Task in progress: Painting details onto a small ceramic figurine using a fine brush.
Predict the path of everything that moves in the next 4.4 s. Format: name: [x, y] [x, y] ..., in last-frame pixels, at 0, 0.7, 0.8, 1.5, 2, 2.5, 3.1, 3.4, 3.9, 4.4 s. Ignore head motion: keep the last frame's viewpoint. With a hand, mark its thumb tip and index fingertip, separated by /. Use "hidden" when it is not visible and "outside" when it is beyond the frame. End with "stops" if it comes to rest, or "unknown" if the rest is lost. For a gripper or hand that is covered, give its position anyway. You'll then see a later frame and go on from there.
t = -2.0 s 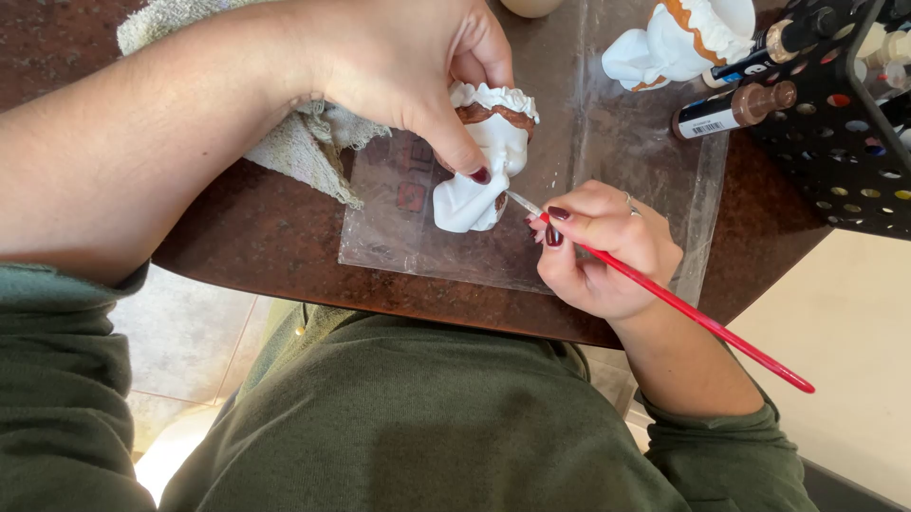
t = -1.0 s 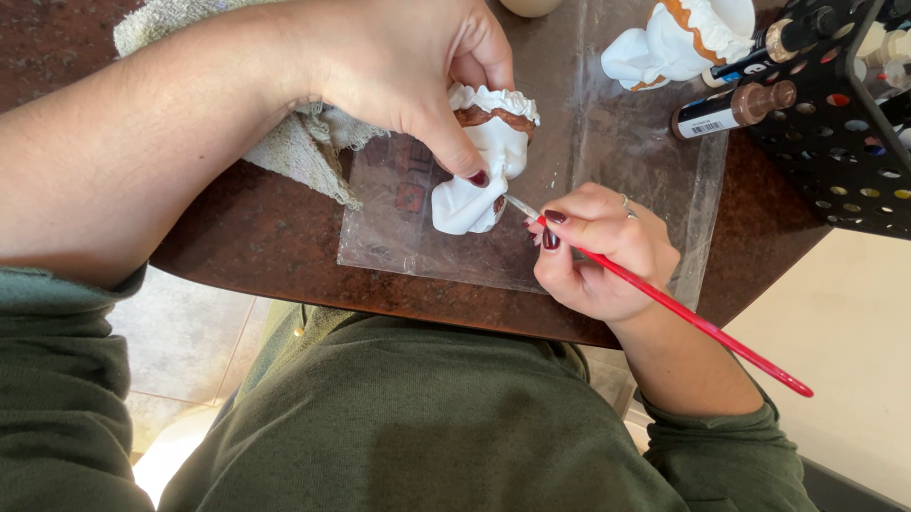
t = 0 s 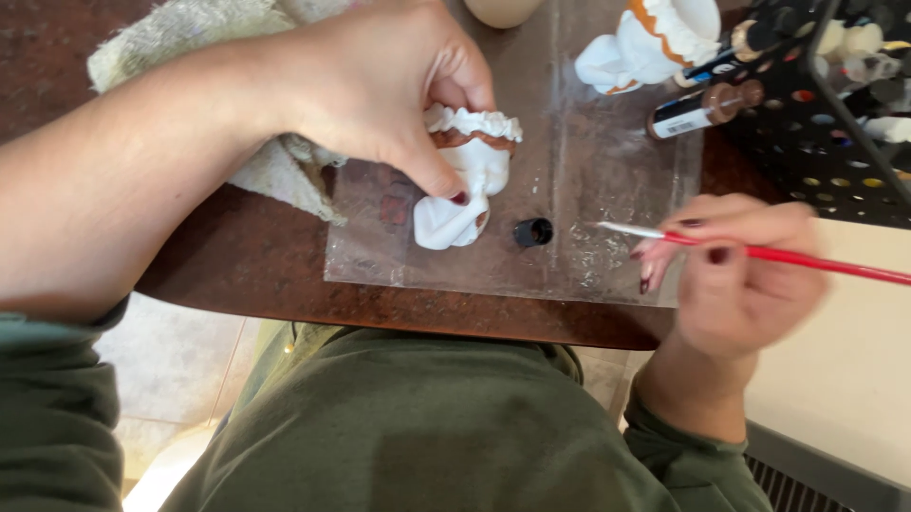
fine red paintbrush: [769, 253] [684, 263] [729, 259] [688, 191] [684, 188] [684, 193] [683, 197] [680, 200] stops
right hand: [727, 254]/[714, 234] [580, 230]/[587, 231] [612, 233]/[611, 235] [542, 206]/[551, 189] [536, 201]/[543, 187] [534, 201]/[545, 187] [532, 207]/[537, 193] stops

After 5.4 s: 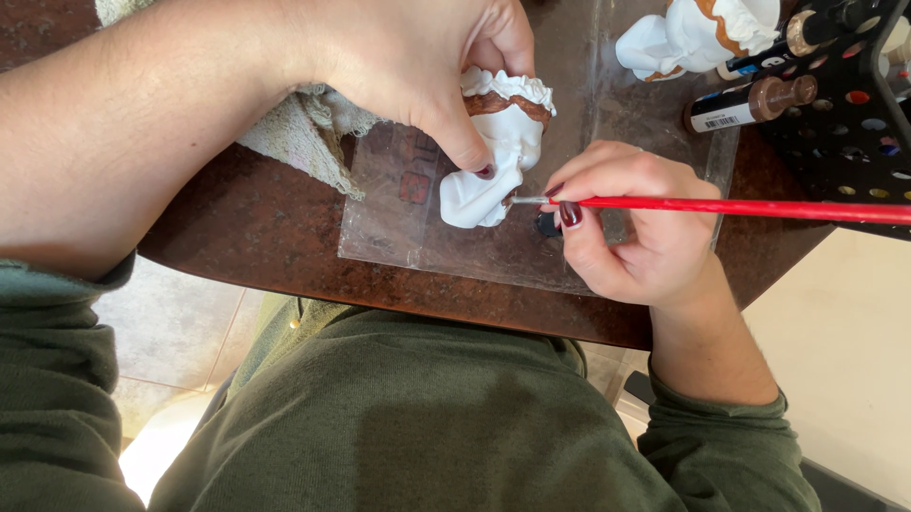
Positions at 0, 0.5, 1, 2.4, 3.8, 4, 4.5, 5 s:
fine red paintbrush: [719, 206] [716, 214] [715, 276] [699, 262] [698, 267] [698, 265] [700, 241] [705, 239]
left hand: [481, 177]/[510, 129] [478, 176]/[511, 126] [478, 177]/[489, 126] [476, 175]/[481, 128] [478, 173]/[487, 124] [478, 173]/[486, 124] [472, 177]/[498, 121] [470, 178]/[498, 125]
right hand: [568, 195]/[570, 187] [557, 203]/[562, 197] [590, 225]/[596, 217] [568, 219]/[574, 208] [568, 223]/[572, 219] [569, 224]/[574, 216] [581, 216]/[577, 209] [589, 217]/[587, 203]

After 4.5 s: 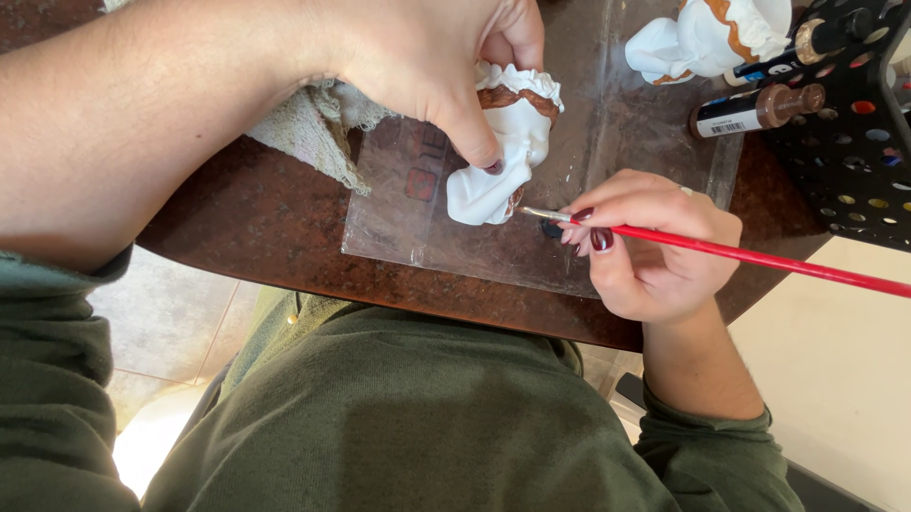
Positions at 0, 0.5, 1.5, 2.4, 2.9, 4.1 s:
white ceramic figurine with dark brown hair: [507, 144] [508, 144] [509, 145] [515, 153] [554, 178] [514, 256]
fine red paintbrush: [719, 249] [724, 248] [720, 251] [804, 240] [804, 346] [745, 302]
left hand: [490, 171]/[519, 116] [487, 171]/[518, 120] [486, 171]/[518, 124] [483, 185]/[527, 136] [520, 223]/[530, 177] [484, 304]/[484, 299]
right hand: [599, 216]/[596, 209] [607, 218]/[606, 204] [591, 223]/[592, 209] [773, 240]/[767, 214] [767, 321]/[773, 317] [690, 290]/[682, 278]

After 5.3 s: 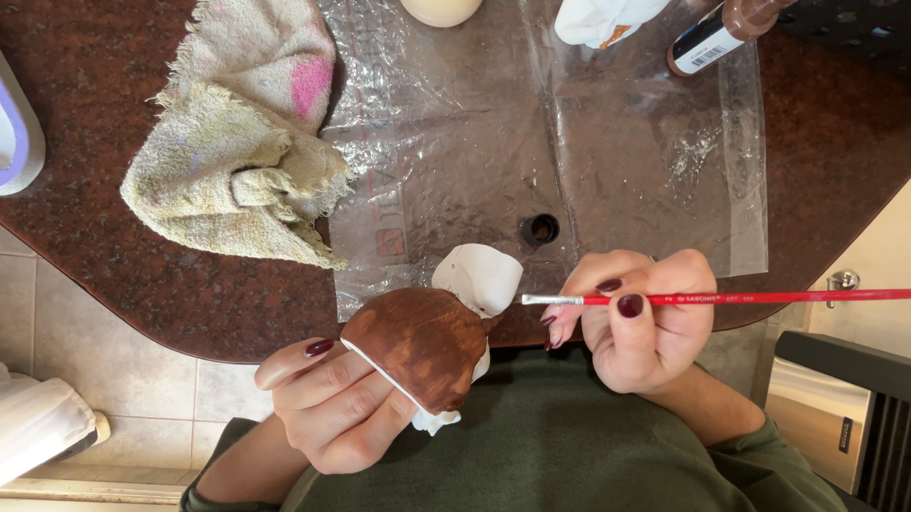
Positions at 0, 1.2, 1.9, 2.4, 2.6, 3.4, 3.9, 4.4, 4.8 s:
fine red paintbrush: [715, 297] [720, 304] [715, 318] [690, 330] [688, 331] [690, 328] [689, 326] [696, 325] [698, 327]
left hand: [410, 398]/[402, 396] [405, 396]/[393, 399] [400, 395]/[389, 399] [405, 404]/[390, 406] [404, 401]/[393, 407] [436, 396]/[407, 404] [445, 391]/[413, 397] [449, 386]/[422, 387] [435, 407]/[409, 408]
right hand: [633, 300]/[633, 282] [637, 306]/[639, 282] [640, 316]/[642, 295] [617, 319]/[629, 305] [617, 321]/[627, 306] [611, 317]/[620, 304] [605, 313]/[617, 304] [611, 310]/[620, 299] [611, 310]/[624, 297]

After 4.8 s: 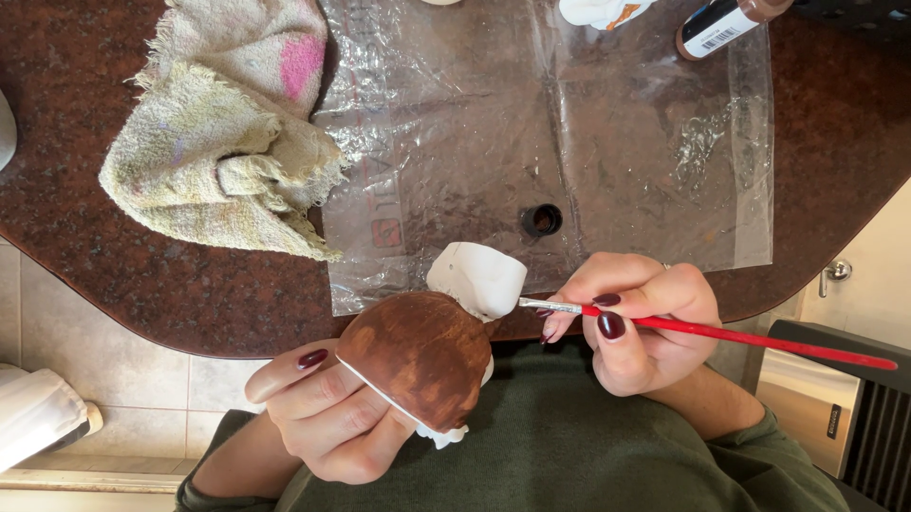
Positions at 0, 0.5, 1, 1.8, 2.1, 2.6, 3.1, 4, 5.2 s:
white ceramic figurine with dark brown hair: [431, 341] [431, 341] [429, 339] [429, 339] [429, 339] [423, 330] [424, 317] [426, 302] [383, 256]
fine red paintbrush: [702, 330] [704, 336] [703, 368] [701, 369] [700, 368] [710, 382] [699, 384] [722, 387] [610, 387]
left hand: [432, 407]/[405, 409] [434, 409]/[407, 406] [429, 404]/[403, 407] [414, 403]/[404, 408] [424, 405]/[405, 410] [429, 386]/[401, 386] [407, 374]/[383, 373] [438, 358]/[378, 362] [388, 291]/[373, 243]
right hand: [613, 311]/[627, 298] [608, 311]/[624, 297] [600, 341]/[630, 316] [592, 339]/[623, 318] [592, 345]/[610, 319] [621, 342]/[647, 327] [597, 346]/[629, 325] [630, 344]/[659, 325] [533, 312]/[535, 330]

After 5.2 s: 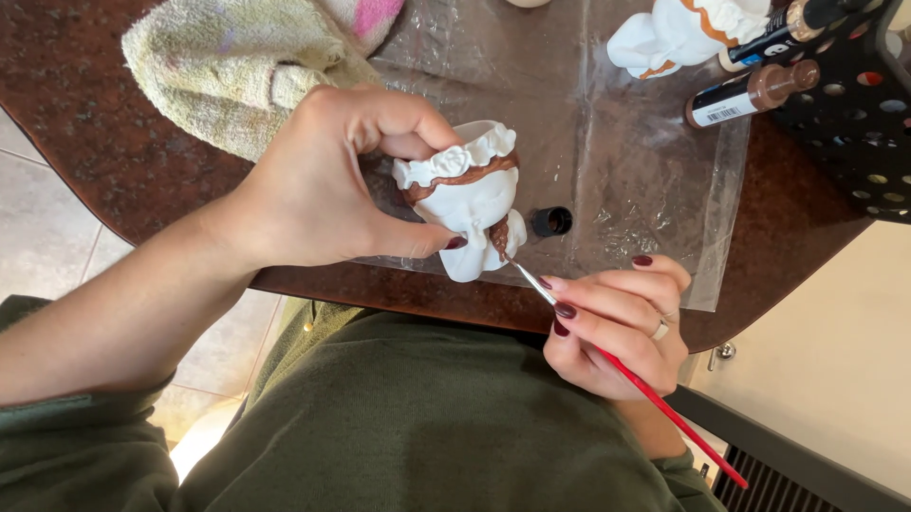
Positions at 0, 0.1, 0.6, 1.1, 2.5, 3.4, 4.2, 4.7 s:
white ceramic figurine with dark brown hair: [464, 196] [463, 197] [462, 197] [459, 198] [464, 192] [481, 211] [476, 203] [472, 232]
fine red paintbrush: [626, 373] [626, 372] [627, 375] [632, 376] [713, 255] [762, 234] [739, 257] [769, 373]
left hand: [451, 234]/[462, 179] [450, 234]/[462, 179] [448, 233]/[459, 175] [447, 233]/[457, 178] [446, 229]/[461, 168] [452, 235]/[472, 178] [451, 219]/[472, 170] [447, 272]/[457, 207]
right hand: [561, 296]/[569, 310] [555, 294]/[564, 307] [554, 296]/[567, 309] [555, 300]/[571, 310] [594, 217]/[606, 224] [694, 247]/[667, 255] [674, 261]/[665, 242] [704, 349]/[719, 322]

